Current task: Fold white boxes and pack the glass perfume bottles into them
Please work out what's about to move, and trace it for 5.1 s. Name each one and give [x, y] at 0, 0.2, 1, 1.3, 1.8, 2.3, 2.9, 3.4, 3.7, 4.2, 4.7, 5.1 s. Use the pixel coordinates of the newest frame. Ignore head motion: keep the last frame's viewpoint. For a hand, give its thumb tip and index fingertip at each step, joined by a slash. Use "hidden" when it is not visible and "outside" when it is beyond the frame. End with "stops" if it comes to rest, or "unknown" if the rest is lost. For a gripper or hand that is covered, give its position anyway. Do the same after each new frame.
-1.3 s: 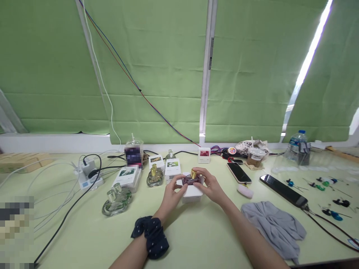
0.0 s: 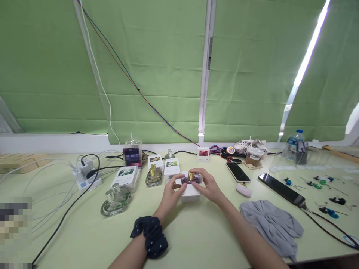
left hand: [186, 183]/[185, 177] [186, 183]/[185, 177] [187, 182]/[184, 177] [186, 182]/[184, 177] [186, 182]/[184, 177] [185, 182]/[181, 174] [184, 183]/[187, 178] [193, 194]/[189, 179] [184, 183]/[187, 179] stops
right hand: [195, 183]/[191, 172] [192, 186]/[191, 172] [192, 186]/[190, 175] [192, 186]/[190, 177] [192, 186]/[191, 182] [192, 186]/[193, 177] [193, 184]/[192, 182] [194, 186]/[191, 176] [199, 177]/[197, 173] [198, 176]/[197, 178] stops

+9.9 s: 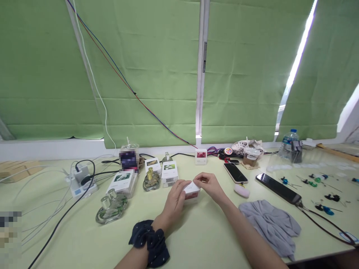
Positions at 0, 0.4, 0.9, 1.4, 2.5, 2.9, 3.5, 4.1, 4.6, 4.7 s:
white box with red picture: [191, 193] [191, 192] [192, 191] [192, 194] [193, 196] [193, 194] [192, 190] [190, 190] [201, 173] [202, 171]
left hand: [184, 191]/[191, 184] [184, 190]/[191, 184] [184, 192]/[191, 186] [188, 197]/[192, 189] [190, 198]/[192, 193] [191, 197]/[192, 191] [187, 191]/[188, 182] [184, 188]/[186, 180] [184, 197]/[186, 184] [184, 198]/[187, 186]
right hand: [194, 181]/[194, 183] [194, 181]/[195, 182] [198, 182]/[197, 183] [199, 188]/[199, 187] [200, 190]/[200, 190] [200, 189]/[199, 188] [197, 181]/[197, 182] [193, 196]/[191, 179] [207, 177]/[205, 163] [208, 174]/[205, 160]

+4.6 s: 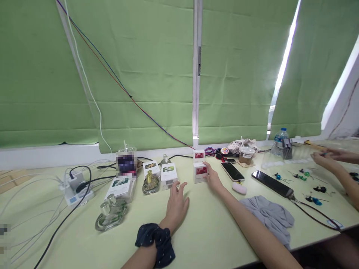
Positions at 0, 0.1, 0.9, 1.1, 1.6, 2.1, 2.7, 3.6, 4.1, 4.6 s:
white box with red picture: [200, 173] [201, 171] [198, 160] stops
white box with light green picture: [169, 173] [169, 173] [169, 173] [169, 173] [169, 173] [169, 173] [169, 173] [184, 167] [187, 163] [186, 163]
white box with light green picture: [167, 187] [167, 187] [167, 187] [167, 187] [167, 187] [167, 187] [170, 185] [183, 175] [186, 176] [185, 167]
left hand: [184, 198]/[187, 185] [185, 199]/[187, 187] [188, 203]/[192, 193] [188, 204]/[192, 194] [188, 204]/[191, 195] [174, 188]/[172, 179] [176, 190]/[168, 176] unknown
right hand: [206, 177]/[203, 164] [207, 174]/[204, 161] [196, 167]/[203, 154] [195, 166]/[202, 153] [194, 164]/[203, 152] [190, 163]/[192, 155] [173, 182]/[171, 174] [186, 169]/[186, 165] [189, 171]/[190, 167] [188, 173]/[193, 165]

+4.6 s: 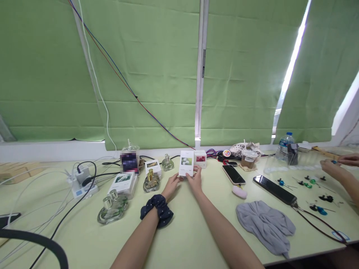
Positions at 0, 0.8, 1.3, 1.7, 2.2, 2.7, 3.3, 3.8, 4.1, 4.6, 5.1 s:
white box with light green picture: [186, 164] [173, 180] [171, 183] [171, 184] [172, 183] [171, 184] [171, 183] [172, 184] [172, 185] [172, 183] [172, 187]
clear perfume bottle with silver cap: [167, 164] [167, 164] [167, 164] [167, 164] [167, 164] [167, 164] [167, 164] [168, 165] [168, 166] [173, 158] [169, 173]
left hand: [180, 179]/[184, 174] [170, 186]/[163, 172] [167, 187]/[161, 175] [165, 185]/[169, 178] [166, 184]/[170, 178] [168, 185]/[161, 181] [168, 186]/[164, 179] [167, 188]/[164, 181] [168, 188]/[165, 181] [168, 186]/[164, 179] [167, 185]/[163, 178]
right hand: [188, 174]/[193, 166] [180, 188]/[174, 178] [182, 177]/[178, 175] [179, 172]/[176, 172] [176, 179]/[178, 171] [178, 180]/[181, 174] [174, 166]/[176, 157] unknown

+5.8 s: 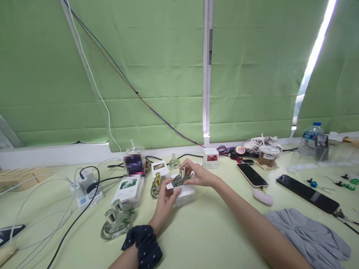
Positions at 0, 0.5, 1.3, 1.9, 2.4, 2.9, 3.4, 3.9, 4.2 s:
left hand: [179, 188]/[173, 181] [184, 195]/[175, 181] [182, 192]/[175, 181] [183, 193]/[175, 181] [182, 193]/[172, 177] [184, 196]/[170, 182] [183, 196]/[180, 184] [175, 190]/[180, 183] [175, 189]/[173, 179]
right hand: [183, 185]/[180, 170] [182, 186]/[181, 175] [182, 185]/[181, 178] [184, 182]/[182, 177] [186, 177]/[183, 175] [189, 180]/[182, 179] [188, 178]/[185, 171] [189, 191]/[184, 178] [184, 174]/[185, 176]

